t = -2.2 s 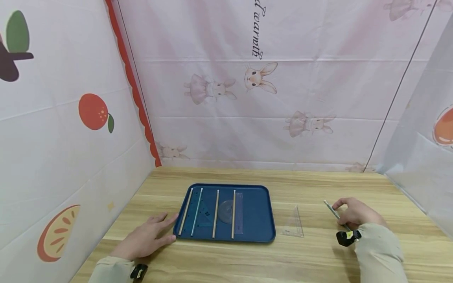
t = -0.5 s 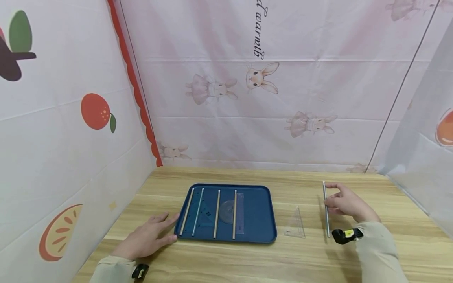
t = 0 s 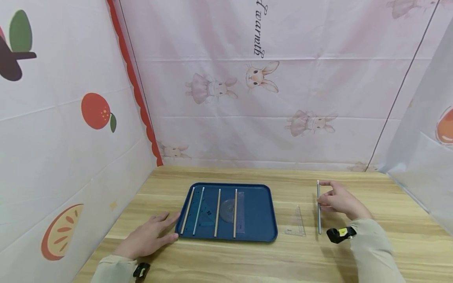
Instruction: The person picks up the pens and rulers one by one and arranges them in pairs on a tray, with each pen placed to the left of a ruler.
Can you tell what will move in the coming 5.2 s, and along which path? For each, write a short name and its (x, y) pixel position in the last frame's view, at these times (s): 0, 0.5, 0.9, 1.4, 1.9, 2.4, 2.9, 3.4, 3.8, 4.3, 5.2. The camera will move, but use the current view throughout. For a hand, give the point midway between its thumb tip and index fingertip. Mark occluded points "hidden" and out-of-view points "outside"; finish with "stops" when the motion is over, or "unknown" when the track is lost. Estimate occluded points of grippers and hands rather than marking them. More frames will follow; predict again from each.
teal pencil: (319, 207) (305, 207) (295, 206) (278, 204) (263, 207) (254, 210) (249, 211) stops
right hand: (316, 190) (302, 191) (290, 189) (273, 189) (257, 191) (248, 195) (244, 196) (242, 196) (242, 196) (243, 196) (249, 192)

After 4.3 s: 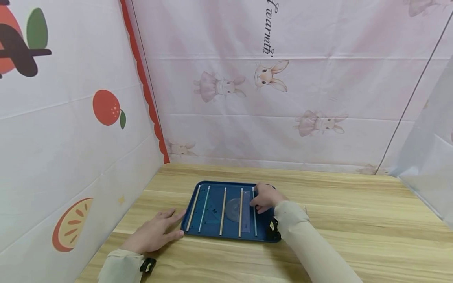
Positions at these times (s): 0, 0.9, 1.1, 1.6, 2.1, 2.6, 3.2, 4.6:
right hand: (249, 196) (255, 192) (257, 192) (262, 193) (267, 195) (278, 193) (292, 202) (300, 213)

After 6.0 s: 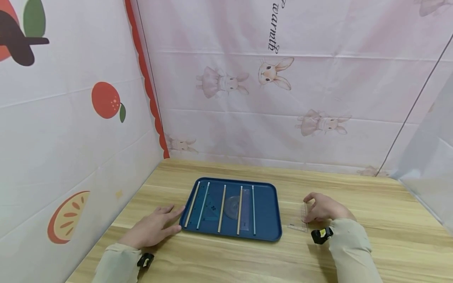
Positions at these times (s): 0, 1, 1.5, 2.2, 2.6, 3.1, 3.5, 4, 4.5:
clear plastic triangle ruler: (299, 220) (297, 220) (297, 218) (299, 215) (300, 213) (300, 211) (300, 209) (292, 203) (273, 207)
right hand: (301, 210) (298, 208) (296, 205) (295, 202) (295, 198) (295, 195) (292, 193) (284, 190) (270, 194)

